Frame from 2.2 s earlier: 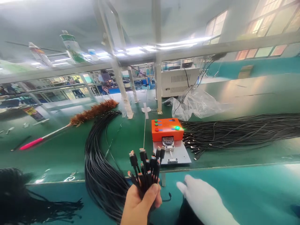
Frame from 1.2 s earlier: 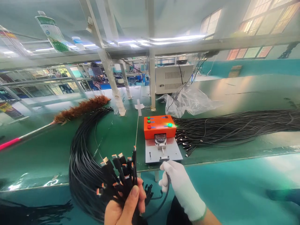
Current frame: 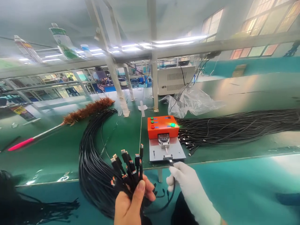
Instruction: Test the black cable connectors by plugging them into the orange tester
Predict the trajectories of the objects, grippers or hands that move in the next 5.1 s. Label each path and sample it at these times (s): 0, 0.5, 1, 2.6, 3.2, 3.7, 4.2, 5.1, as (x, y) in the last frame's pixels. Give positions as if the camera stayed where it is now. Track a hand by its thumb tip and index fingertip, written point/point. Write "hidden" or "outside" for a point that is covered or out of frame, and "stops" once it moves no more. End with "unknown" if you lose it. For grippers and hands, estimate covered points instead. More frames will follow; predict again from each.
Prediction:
bundle of black cables: (95, 175) (95, 173) (96, 171) hidden (95, 175) (97, 169) (97, 170) (97, 172)
right hand: (170, 165)/(171, 172) (168, 160)/(169, 166) (168, 165)/(170, 170) (168, 161)/(166, 171) (168, 164)/(164, 173) (168, 162)/(166, 169) (167, 161)/(165, 168) (169, 168)/(168, 174)

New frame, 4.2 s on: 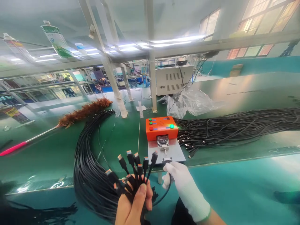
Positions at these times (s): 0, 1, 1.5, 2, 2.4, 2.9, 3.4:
bundle of black cables: (92, 179) (91, 181) (90, 182) (88, 184) (88, 186) (92, 178) (90, 175)
black cable: hidden (172, 200) (170, 190) (170, 197) hidden hidden hidden
right hand: (167, 165)/(165, 172) (169, 172)/(168, 179) (167, 166)/(165, 172) (172, 173)/(172, 182) (169, 167)/(166, 179) (167, 164)/(166, 172) (167, 166)/(166, 176)

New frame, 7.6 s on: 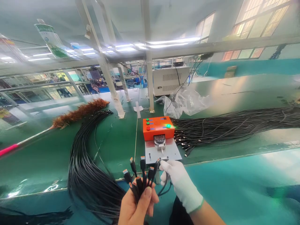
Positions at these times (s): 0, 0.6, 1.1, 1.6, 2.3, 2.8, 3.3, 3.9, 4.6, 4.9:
bundle of black cables: (85, 178) (84, 186) (85, 179) (86, 175) (84, 184) (85, 177) (85, 174) (82, 187) (87, 174) (86, 173)
black cable: hidden (163, 178) (166, 192) (166, 188) hidden hidden hidden hidden hidden hidden
black cable: hidden hidden hidden hidden hidden hidden hidden (156, 181) (166, 185) (166, 184)
left hand: (151, 187)/(154, 187) (155, 187)/(157, 189) (143, 184)/(146, 186) (145, 184)/(146, 180) (141, 181)/(143, 180) (139, 182)/(144, 184) (141, 182)/(141, 179) (149, 183)/(148, 179) (144, 182)/(148, 179) (145, 179)/(147, 178)
right hand: (160, 160)/(160, 168) (167, 170)/(162, 173) (163, 167)/(164, 174) (162, 164)/(162, 170) (166, 167)/(163, 177) (165, 168)/(162, 173) (164, 166)/(162, 171) (159, 174)/(153, 179) (164, 163)/(162, 171) (163, 163)/(161, 170)

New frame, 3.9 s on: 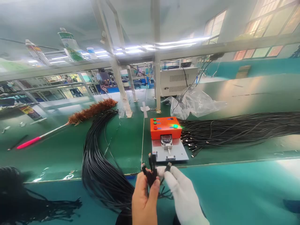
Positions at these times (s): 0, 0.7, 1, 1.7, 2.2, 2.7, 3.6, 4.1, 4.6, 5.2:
bundle of black cables: (98, 175) (103, 164) (102, 163) (100, 172) (103, 165) (102, 163) (101, 169) (100, 171) (99, 173) (101, 171)
black cable: (164, 176) (172, 182) (173, 181) hidden hidden hidden hidden hidden hidden hidden
black cable: hidden hidden hidden (166, 179) (173, 182) (172, 180) hidden hidden hidden hidden
left hand: (157, 177)/(156, 174) (153, 176)/(156, 174) (154, 173)/(155, 173) (154, 176)/(154, 175) (149, 174)/(150, 172) (153, 174)/(154, 172) (156, 180)/(157, 177) unknown
right hand: (167, 170)/(161, 174) (171, 161)/(169, 168) (170, 161)/(168, 167) (167, 166)/(162, 174) (170, 162)/(168, 170) (169, 160)/(166, 167) (169, 167)/(170, 174) (168, 163)/(171, 170) (177, 173)/(185, 183) (172, 166)/(171, 175)

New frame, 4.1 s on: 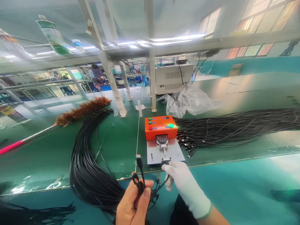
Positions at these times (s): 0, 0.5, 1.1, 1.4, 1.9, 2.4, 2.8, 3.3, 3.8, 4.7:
bundle of black cables: (84, 184) (82, 187) (86, 184) (88, 179) (87, 177) (84, 189) (87, 181) (89, 174) (86, 183) (87, 178)
black cable: (165, 182) (168, 192) hidden hidden hidden hidden hidden hidden hidden hidden
black cable: hidden hidden (171, 200) (170, 196) (168, 194) hidden hidden hidden hidden hidden
black cable: hidden hidden hidden hidden hidden (164, 176) (169, 196) (168, 190) (171, 198) hidden
right hand: (164, 166)/(167, 174) (173, 177)/(182, 187) (168, 170)/(167, 179) (166, 165)/(165, 173) (165, 163)/(164, 172) (166, 177)/(160, 174) (167, 169)/(165, 175) (166, 165)/(163, 170) (171, 176)/(170, 176) (165, 162)/(164, 174)

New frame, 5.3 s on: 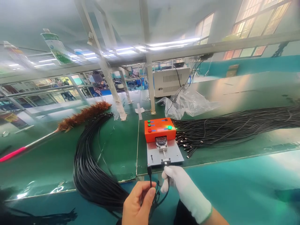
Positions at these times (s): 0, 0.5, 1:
black cable: (151, 181) (168, 197) (168, 194)
left hand: (156, 187)/(156, 187) (161, 191)/(161, 195) (158, 190)/(160, 193)

